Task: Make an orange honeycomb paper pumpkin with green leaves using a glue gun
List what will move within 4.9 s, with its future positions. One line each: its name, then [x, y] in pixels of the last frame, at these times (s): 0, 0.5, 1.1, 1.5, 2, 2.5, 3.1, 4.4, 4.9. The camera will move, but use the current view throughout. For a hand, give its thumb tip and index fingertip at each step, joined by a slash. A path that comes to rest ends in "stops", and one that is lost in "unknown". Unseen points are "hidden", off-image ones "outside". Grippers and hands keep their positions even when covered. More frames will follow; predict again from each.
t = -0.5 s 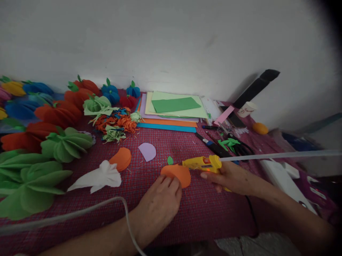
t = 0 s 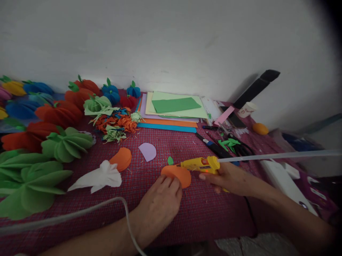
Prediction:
right hand: [200, 176]/[193, 168] [202, 176]/[195, 169] [202, 177]/[194, 168] [201, 177]/[194, 171] [204, 177]/[204, 179] [202, 176]/[207, 182] [200, 174]/[199, 176] stops

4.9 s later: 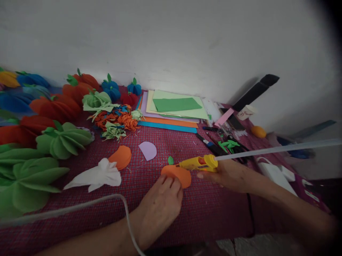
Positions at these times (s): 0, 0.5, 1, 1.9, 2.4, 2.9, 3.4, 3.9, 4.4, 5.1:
yellow hot glue gun: [205, 164] [207, 164] [210, 163] [223, 187] [248, 191] [247, 200] stops
green paper stem strip: hidden hidden hidden hidden hidden hidden [233, 133] [205, 164] [187, 170] [192, 171]
left hand: [176, 195]/[179, 189] [175, 195]/[179, 189] [175, 195]/[179, 190] [173, 194]/[178, 190] [168, 190]/[181, 187] [172, 190]/[181, 187] [177, 188]/[181, 189] [184, 181]/[187, 175] [187, 180]/[186, 187] [187, 182]/[186, 190]
right hand: [200, 174]/[199, 177] [199, 174]/[197, 175] [200, 174]/[196, 173] [222, 183]/[214, 168] [227, 182]/[220, 166] [222, 143]/[216, 140] [236, 131]/[232, 132] [206, 165]/[204, 158] [190, 161]/[188, 166] [197, 159]/[196, 155]

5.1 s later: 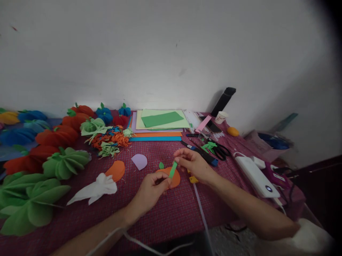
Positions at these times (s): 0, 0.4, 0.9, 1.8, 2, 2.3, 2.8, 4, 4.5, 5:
green paper stem strip: [173, 170] [171, 174] [176, 185] [171, 162] [169, 163] [168, 163] [170, 165] [178, 151] [172, 165] [166, 165]
left hand: [171, 180]/[171, 187] [172, 179]/[171, 186] [177, 188]/[177, 197] [165, 188]/[170, 188] [165, 189]/[171, 188] [163, 188]/[169, 186] [164, 187]/[169, 186] [169, 190]/[171, 186] [163, 188]/[167, 183] [160, 188]/[167, 182]
right hand: [174, 160]/[175, 157] [180, 154]/[180, 154] [180, 192]/[174, 185] [171, 163]/[172, 163] [169, 163]/[170, 164] [169, 163]/[170, 165] [171, 166]/[172, 169] [179, 152]/[181, 155] [172, 165]/[174, 168] [167, 164]/[168, 168]

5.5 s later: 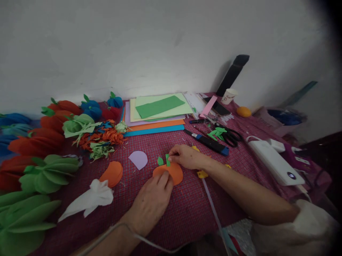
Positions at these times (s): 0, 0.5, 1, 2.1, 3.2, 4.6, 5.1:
left hand: [163, 187]/[171, 178] [162, 187]/[171, 178] [164, 186]/[171, 179] [163, 185]/[171, 181] [165, 190]/[173, 178] [171, 192]/[171, 187] [167, 193]/[172, 186]
right hand: [169, 159]/[171, 163] [169, 158]/[171, 163] [168, 158]/[169, 162] [167, 158]/[168, 160] [174, 164]/[169, 167] [218, 177]/[204, 163] [212, 174]/[203, 162]

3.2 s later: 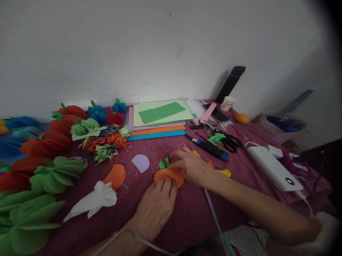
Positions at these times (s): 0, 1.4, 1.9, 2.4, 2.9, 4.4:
yellow hot glue gun: [205, 167] [205, 167] [201, 171] [214, 153] [196, 167] [194, 167]
left hand: [166, 193]/[174, 182] [172, 195]/[172, 190] [168, 196]/[172, 189] [165, 196]/[172, 188] [165, 197]/[170, 192] [166, 197]/[170, 193]
right hand: [175, 167]/[170, 170] [217, 181]/[204, 167] [212, 178]/[202, 166] [210, 165]/[201, 160] [193, 179]/[194, 178] [191, 178]/[188, 172]

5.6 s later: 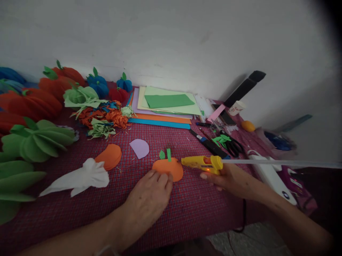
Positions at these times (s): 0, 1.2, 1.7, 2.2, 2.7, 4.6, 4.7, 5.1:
yellow hot glue gun: [208, 164] [207, 162] [213, 171] [216, 180] [207, 182] [215, 181] [215, 181] [212, 180]
left hand: [161, 187]/[171, 177] [161, 187]/[171, 177] [160, 187]/[171, 178] [163, 186]/[166, 185] stops
right hand: [201, 176]/[201, 176] [200, 173]/[203, 177] [207, 182]/[210, 186] [209, 191]/[207, 191] [202, 195]/[197, 189] [206, 195]/[213, 195] [206, 195]/[210, 191] [205, 194]/[209, 190]

